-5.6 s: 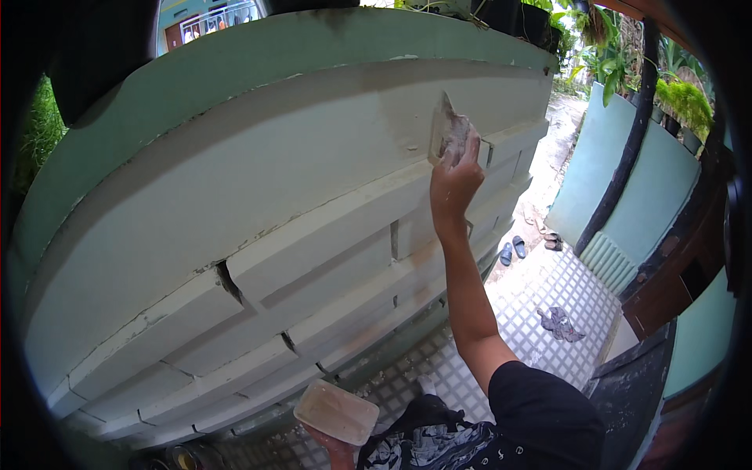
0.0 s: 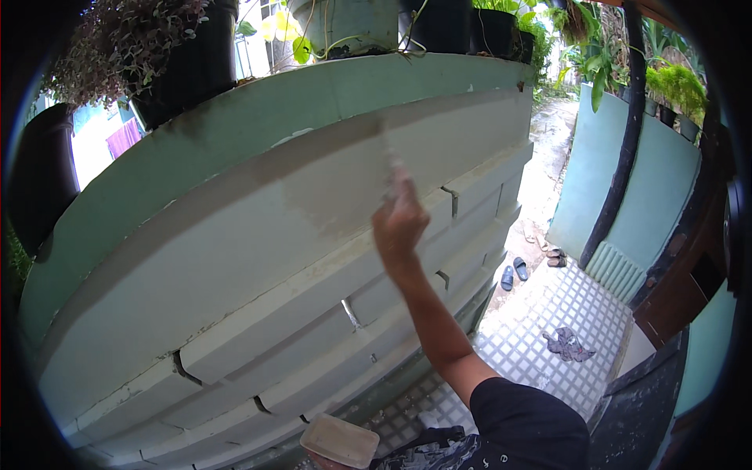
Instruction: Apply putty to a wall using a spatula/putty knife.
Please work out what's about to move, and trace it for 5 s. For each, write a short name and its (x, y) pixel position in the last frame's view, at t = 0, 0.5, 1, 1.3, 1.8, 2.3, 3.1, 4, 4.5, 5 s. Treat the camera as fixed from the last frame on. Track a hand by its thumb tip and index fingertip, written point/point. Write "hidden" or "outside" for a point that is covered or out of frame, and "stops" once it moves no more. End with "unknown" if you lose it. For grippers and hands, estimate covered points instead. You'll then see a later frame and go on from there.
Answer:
red putty scraper: (391, 162) (455, 189) (473, 164) (459, 186) (364, 214) (413, 181) (410, 188) (461, 163) (455, 180) (425, 176)
rectangular plastic putty tub: hidden hidden hidden (338, 442) (350, 430) (353, 429) (372, 408) (375, 403) (373, 407) (358, 425)
right hand: (397, 195)/(402, 172) (461, 204)/(486, 171) (477, 165)/(472, 152) (472, 187)/(455, 172) (383, 193)/(385, 183) (426, 170)/(426, 158) (422, 181)/(421, 163) (471, 157)/(467, 143) (453, 183)/(461, 170) (438, 182)/(443, 173)

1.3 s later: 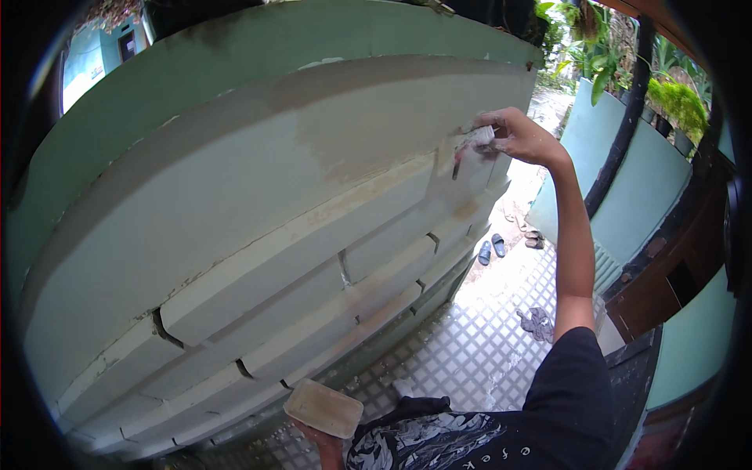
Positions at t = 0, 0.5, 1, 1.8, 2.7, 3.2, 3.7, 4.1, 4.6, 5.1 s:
red putty scraper: (470, 143) (372, 159) (420, 135) (416, 141) (465, 126) (465, 138) (435, 130) (432, 132) (382, 168) (374, 173)
rectangular plastic putty tub: (323, 409) (334, 395) (338, 394) (357, 372) (360, 366) (357, 371) (342, 390) (339, 397) (337, 401) (336, 404)
left hand: (287, 424)/(289, 411) (297, 400)/(312, 380) (305, 401)/(314, 381) (326, 378)/(331, 358) (327, 369)/(340, 351) (323, 379)/(332, 362) (308, 397)/(317, 378) (304, 407)/(315, 386) (301, 410)/(314, 389) (299, 415)/(311, 391)
right hand: (483, 145)/(466, 129) (394, 140)/(397, 131) (434, 125)/(435, 114) (429, 136)/(431, 118) (475, 121)/(474, 107) (462, 140)/(471, 129) (448, 138)/(454, 129) (429, 144)/(438, 135) (398, 158)/(404, 150) (394, 165)/(397, 154)

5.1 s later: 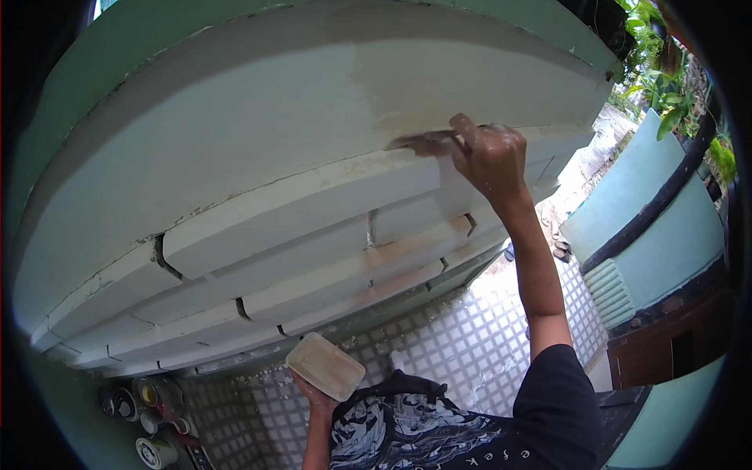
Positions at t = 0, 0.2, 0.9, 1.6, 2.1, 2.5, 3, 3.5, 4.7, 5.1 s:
red putty scraper: (428, 137) (470, 101) (461, 120) (449, 141) (436, 134) (494, 126) (521, 122) (555, 111) (522, 196) (522, 200)
rectangular plastic putty tub: (325, 367) (323, 366) (323, 365) (319, 365) (318, 367) (321, 366) (334, 357) (345, 346) stops
left hand: (285, 368)/(305, 347) (284, 368)/(304, 346) (284, 368)/(303, 346) (281, 369)/(300, 346) (281, 370)/(299, 348) (284, 367)/(301, 347) (297, 357)/(314, 339) (309, 348)/(325, 327) stops
right hand: (452, 134)/(458, 123) (479, 115)/(494, 107) (467, 129)/(473, 118) (466, 152)/(472, 138) (459, 132)/(466, 119) (514, 119)/(521, 110) (534, 120)/(540, 110) (567, 116)/(571, 106) (535, 207)/(537, 215) (531, 199)/(532, 208)

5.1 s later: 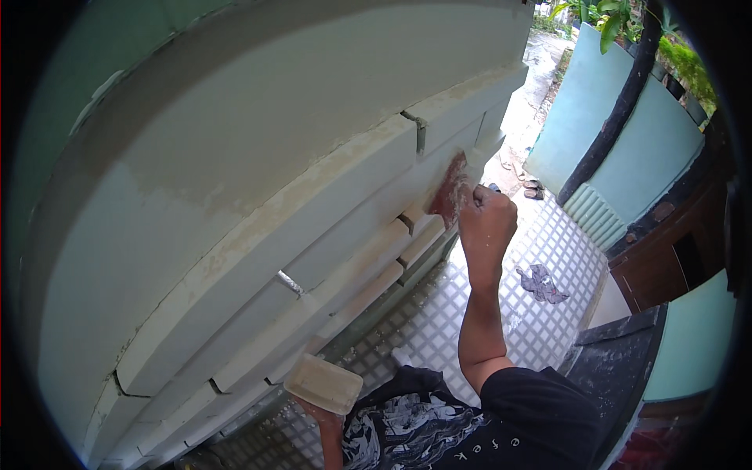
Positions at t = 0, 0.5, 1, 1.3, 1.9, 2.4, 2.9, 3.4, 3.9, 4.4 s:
red putty scraper: (454, 190) (444, 181) (467, 144) (452, 164) (372, 344) (344, 343) (363, 409) (382, 412) (389, 405) (387, 372)
rectangular plastic putty tub: (323, 384) (318, 393) (324, 393) (329, 393) (337, 374) (348, 363) (366, 392) (381, 417) (393, 427) (366, 425)
left hand: (289, 395)/(298, 370) (283, 405)/(294, 379) (290, 404)/(299, 380) (296, 405)/(301, 381) (300, 387)/(314, 357) (302, 375)/(325, 336) (322, 412)/(344, 374) (337, 429)/(359, 392) (351, 438)/(363, 408) (341, 447)/(340, 417)
right hand: (464, 187)/(470, 194) (456, 194)/(465, 194) (471, 157)/(480, 163) (472, 172)/(481, 182) (397, 334)/(388, 330) (391, 347)/(373, 335) (379, 408)/(363, 394) (391, 398)/(380, 382) (409, 402)/(401, 386) (411, 372)/(392, 354)

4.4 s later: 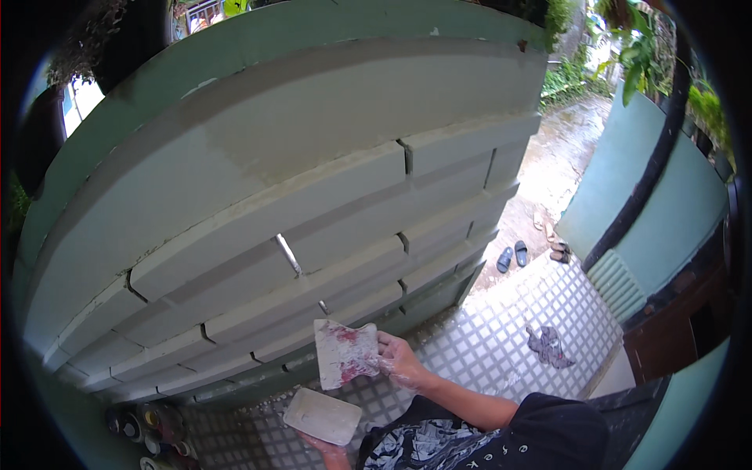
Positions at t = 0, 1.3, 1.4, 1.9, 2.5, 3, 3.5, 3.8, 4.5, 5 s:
red putty scraper: (345, 352) (530, 185) (538, 184) (462, 111) (468, 107) (483, 108) (473, 109) (478, 106) (497, 110) (478, 116)
rectangular plastic putty tub: (322, 416) (386, 343) (382, 343) (366, 360) (365, 359) (371, 356) (372, 356) (370, 360) hidden hidden
left hand: (290, 426)/(301, 401) (352, 342)/(369, 328) (345, 340)/(364, 325) (338, 365)/(351, 346) (336, 358)/(350, 341) (341, 355)/(355, 339) (342, 353)/(356, 338) (338, 358)/(351, 342) unknown
right hand: (365, 357)/(356, 341) (550, 194)/(551, 174) (546, 178)/(552, 167) (481, 106)/(482, 93) (482, 103)/(486, 89) (498, 105)/(500, 90) (486, 109)/(486, 91) (490, 100)/(490, 86) (508, 106)/(509, 92) (490, 116)/(491, 102)

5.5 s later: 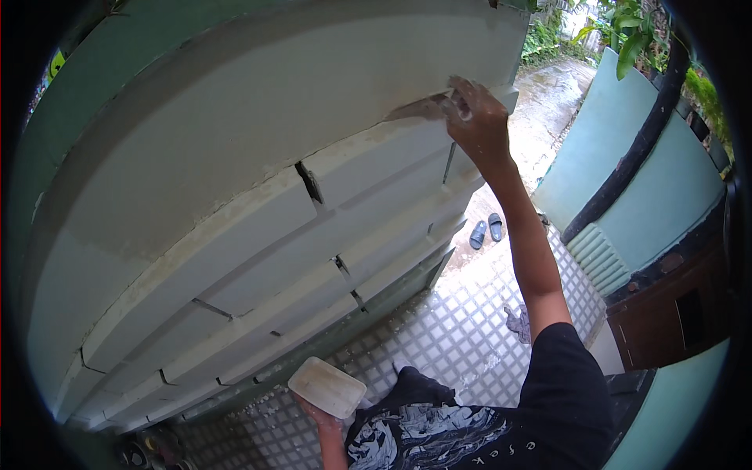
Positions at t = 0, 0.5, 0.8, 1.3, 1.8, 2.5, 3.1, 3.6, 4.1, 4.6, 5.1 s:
red putty scraper: (423, 105) (416, 96) (423, 101) (459, 79) (487, 76) (494, 70) (496, 75) (481, 84) (444, 76) (467, 42) (518, 47)
rectangular plastic putty tub: hidden hidden hidden (330, 387) (330, 384) (337, 380) (347, 369) (356, 378) (353, 403) hidden hidden
right hand: (446, 100)/(450, 79) (439, 88)/(442, 71) (444, 96)/(446, 76) (477, 74)/(479, 57) (503, 73)/(512, 59) (505, 70)/(509, 55) (509, 74)/(517, 62) (488, 74)/(495, 60) (463, 66)/(472, 51) (476, 47)/(488, 37) (518, 55)/(524, 59)

